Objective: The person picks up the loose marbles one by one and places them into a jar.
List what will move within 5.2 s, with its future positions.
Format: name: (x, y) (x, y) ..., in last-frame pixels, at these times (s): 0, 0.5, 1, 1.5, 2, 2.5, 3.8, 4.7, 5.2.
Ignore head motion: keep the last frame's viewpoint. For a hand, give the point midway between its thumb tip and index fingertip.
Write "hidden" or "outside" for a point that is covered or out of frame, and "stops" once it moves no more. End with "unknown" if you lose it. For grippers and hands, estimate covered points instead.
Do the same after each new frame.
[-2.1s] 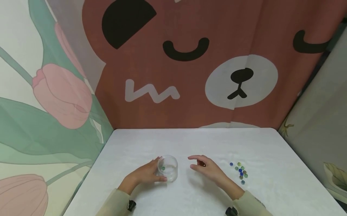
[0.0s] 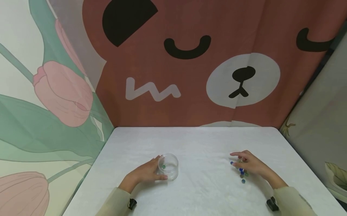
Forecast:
blue glass marble: (232, 163) (232, 163) (232, 163) (232, 162) (230, 160) (224, 158) (209, 159) (187, 157) (174, 158)
right hand: (233, 160) (232, 163) (232, 164) (233, 164) (230, 161) (224, 160) (210, 159) (187, 158) (174, 160)

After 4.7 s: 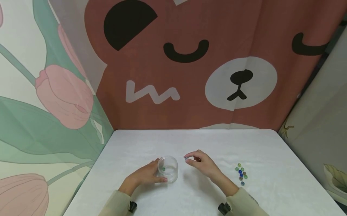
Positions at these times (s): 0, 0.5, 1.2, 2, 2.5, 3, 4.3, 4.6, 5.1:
blue glass marble: (186, 158) (173, 160) (169, 163) (163, 170) stops
right hand: (186, 160) (173, 161) (169, 164) (169, 163) (176, 159) (204, 158) (248, 171) (248, 175) (245, 175)

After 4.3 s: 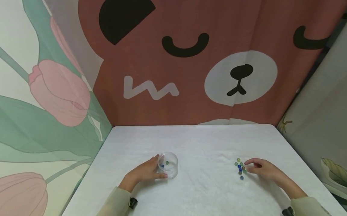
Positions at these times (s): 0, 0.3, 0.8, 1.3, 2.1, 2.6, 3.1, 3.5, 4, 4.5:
clear amber glass marble: (244, 168) (244, 168) (244, 168) (243, 169) (244, 169) (244, 169) (241, 165) (231, 161) (222, 159) (211, 157)
right hand: (247, 166) (247, 170) (244, 170) (244, 171) (246, 172) (246, 170) (242, 166) (233, 162) (223, 160) (212, 158)

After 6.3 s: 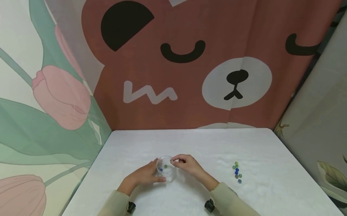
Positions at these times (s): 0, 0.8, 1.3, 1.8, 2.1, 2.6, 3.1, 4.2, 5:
right hand: (173, 163) (170, 163) (169, 161) (174, 160) (181, 160) (192, 162) (204, 165) (232, 170) (240, 181)

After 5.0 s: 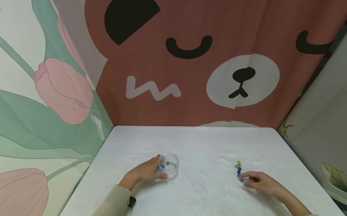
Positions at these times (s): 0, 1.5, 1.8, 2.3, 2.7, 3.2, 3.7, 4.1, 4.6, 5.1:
teal glass marble: (242, 180) (236, 175) (230, 172) (220, 169) (211, 164) (197, 162) (182, 159) (173, 157) stops
right hand: (243, 181) (238, 176) (231, 173) (221, 169) (212, 165) (198, 164) (183, 161) (174, 158) stops

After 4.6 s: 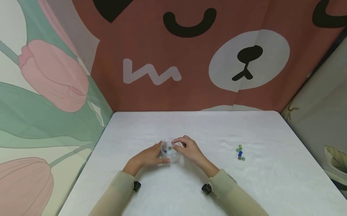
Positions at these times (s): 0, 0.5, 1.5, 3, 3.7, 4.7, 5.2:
right hand: (173, 145) (173, 146) (189, 142) (238, 143) (242, 147) (243, 147) (241, 145)

